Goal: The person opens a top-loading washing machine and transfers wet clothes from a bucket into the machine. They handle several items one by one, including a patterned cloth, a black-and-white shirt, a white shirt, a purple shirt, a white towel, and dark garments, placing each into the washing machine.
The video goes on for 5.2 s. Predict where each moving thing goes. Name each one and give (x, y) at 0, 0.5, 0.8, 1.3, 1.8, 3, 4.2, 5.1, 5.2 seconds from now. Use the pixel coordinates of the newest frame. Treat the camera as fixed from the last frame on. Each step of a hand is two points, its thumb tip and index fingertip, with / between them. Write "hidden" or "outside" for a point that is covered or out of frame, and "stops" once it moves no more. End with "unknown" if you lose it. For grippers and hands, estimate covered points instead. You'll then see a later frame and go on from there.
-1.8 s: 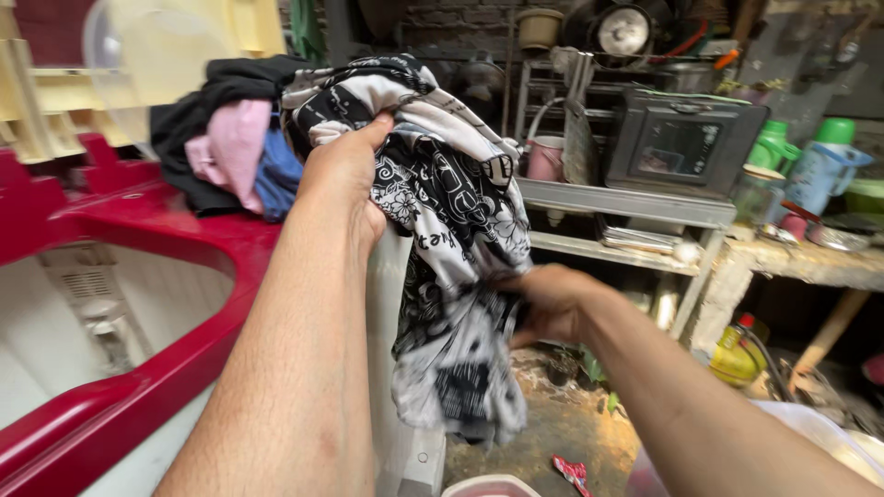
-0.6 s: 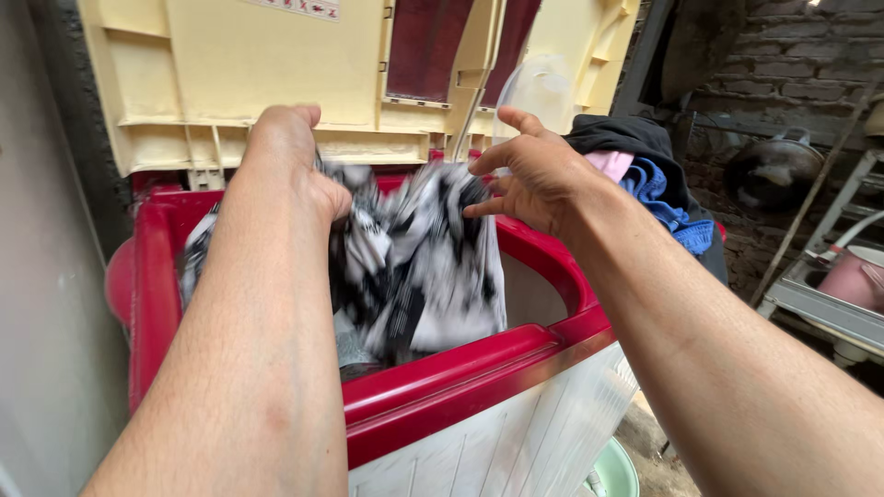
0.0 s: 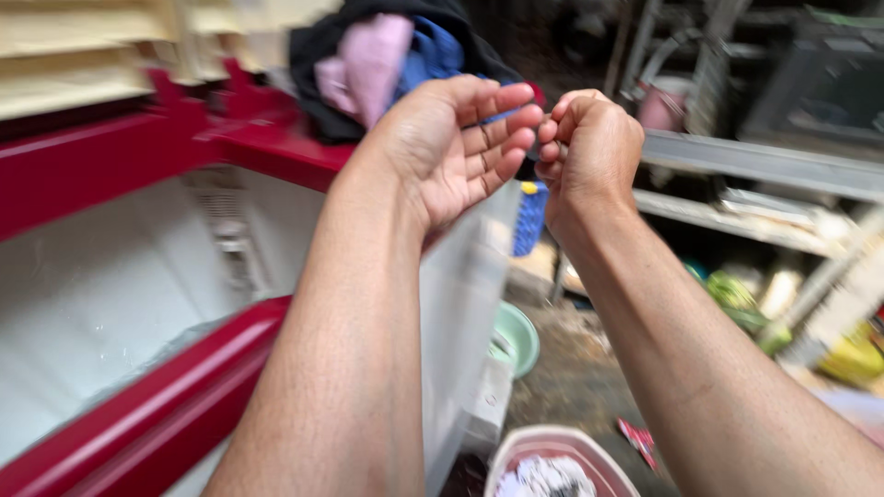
off-white printed T-shirt: (548, 479) (548, 479) (548, 479) (548, 479) (549, 484) (707, 377) (701, 224) (490, 88) (468, 88)
left hand: (490, 87)/(518, 98) (580, 330)/(590, 334) (550, 415)/(554, 417) (530, 492)/(534, 495) outside (711, 295)/(697, 303) (741, 105)/(730, 120) (468, 27)/(454, 27) (432, 14)/(410, 27)
right hand: (563, 122)/(560, 109) (625, 418)/(609, 408) outside outside outside (777, 330)/(777, 320) (775, 272)/(717, 181) (584, 254)/(568, 167) (582, 221)/(568, 195)

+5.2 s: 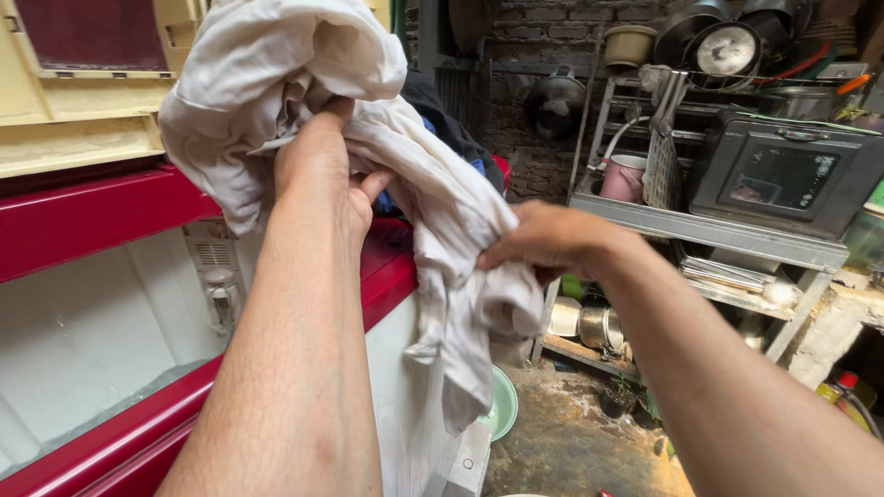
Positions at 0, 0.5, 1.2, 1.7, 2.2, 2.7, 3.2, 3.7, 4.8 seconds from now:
off-white printed T-shirt: (387, 152) (185, 180) hidden hidden hidden hidden hidden hidden hidden
lavender shirt with dark badge: outside outside outside outside outside outside outside outside (574, 471)
left hand: (345, 92)/(337, 102) (116, 103)/(124, 122) (432, 136)/(466, 145) (561, 406)/(567, 412) outside outside outside outside (556, 404)/(557, 398)
right hand: (485, 268)/(482, 247) (295, 137)/(298, 19) (493, 174)/(479, 182) (582, 458)/(567, 456) outside outside outside outside (603, 488)/(592, 487)

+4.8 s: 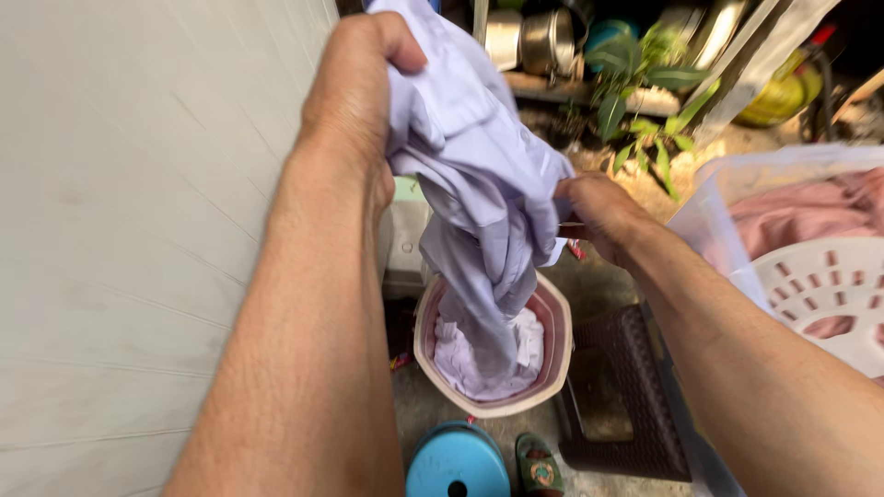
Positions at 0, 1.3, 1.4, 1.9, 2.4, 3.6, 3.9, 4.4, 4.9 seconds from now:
lavender shirt with dark badge: (477, 179) outside outside hidden hidden outside stops

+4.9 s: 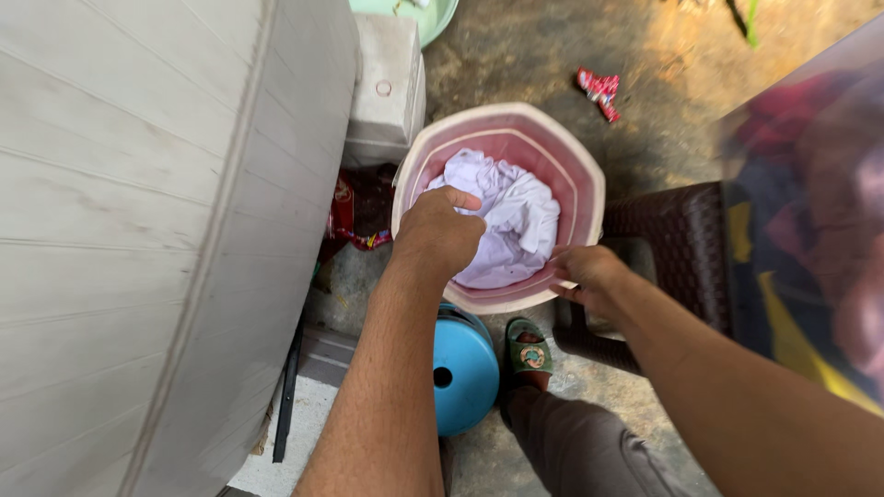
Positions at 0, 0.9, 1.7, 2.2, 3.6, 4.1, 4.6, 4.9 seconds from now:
left hand: (474, 230)/(474, 209) (491, 237)/(487, 207) unknown
right hand: (556, 260)/(550, 254) (538, 222)/(533, 216) outside unknown

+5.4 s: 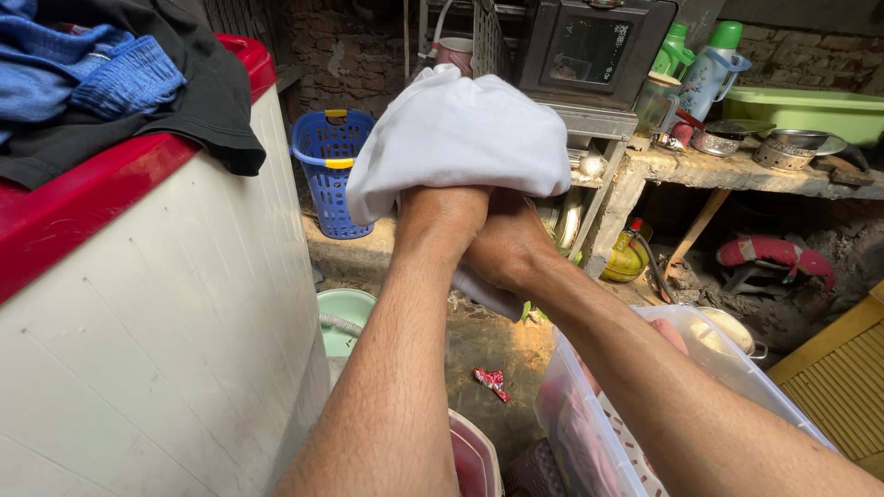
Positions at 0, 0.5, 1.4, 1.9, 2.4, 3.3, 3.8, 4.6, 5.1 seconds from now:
plain white garment: (463, 141) (381, 84) outside hidden hidden hidden hidden hidden hidden
plain pale lilac garment: (429, 467) (429, 467) (429, 467) (429, 467) (429, 467) (407, 451) (488, 377) (526, 276) (561, 251)
left hand: (494, 189)/(469, 175) (414, 50)/(377, 15) outside (383, 288)/(392, 290) (384, 423)/(387, 425) (397, 451)/(394, 449) (459, 340)/(445, 333) (526, 218)/(444, 179) (454, 102)/(425, 120)
right hand: (445, 230)/(462, 219) (447, 135)/(401, 117) outside (462, 353)/(445, 353) (430, 495)/(423, 488) (424, 453)/(413, 457) (495, 306)/(475, 308) (559, 123)/(540, 124) (608, 231)/(599, 224)

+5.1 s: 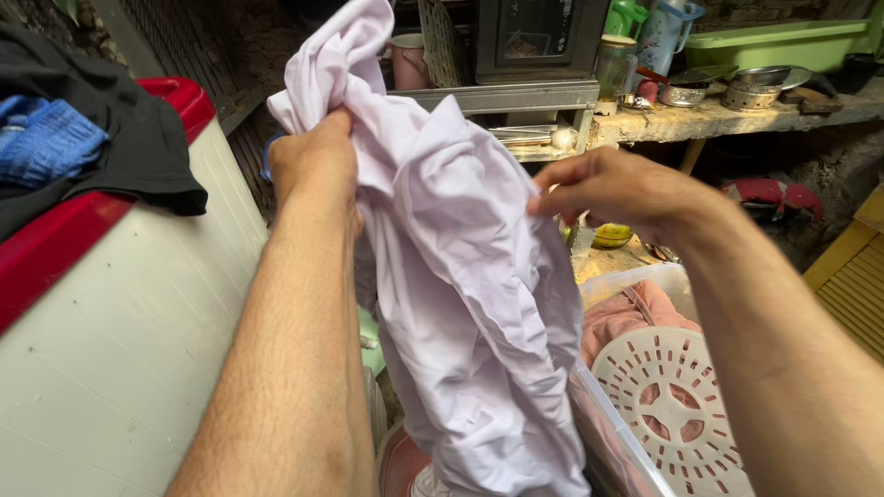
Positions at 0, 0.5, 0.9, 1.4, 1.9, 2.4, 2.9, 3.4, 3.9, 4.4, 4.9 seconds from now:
plain pale lilac garment: (463, 262) (452, 266) (430, 237) (383, 203) (290, 183) outside outside outside outside outside hidden
left hand: (348, 107)/(330, 130) (393, 85)/(388, 107) (369, 182)/(347, 151) (285, 48)/(259, 37) outside outside unknown
right hand: (548, 216)/(541, 207) (472, 191)/(458, 199) (456, 111)/(437, 111) (488, 67)/(492, 87) (425, 123)/(370, 179) outside unknown

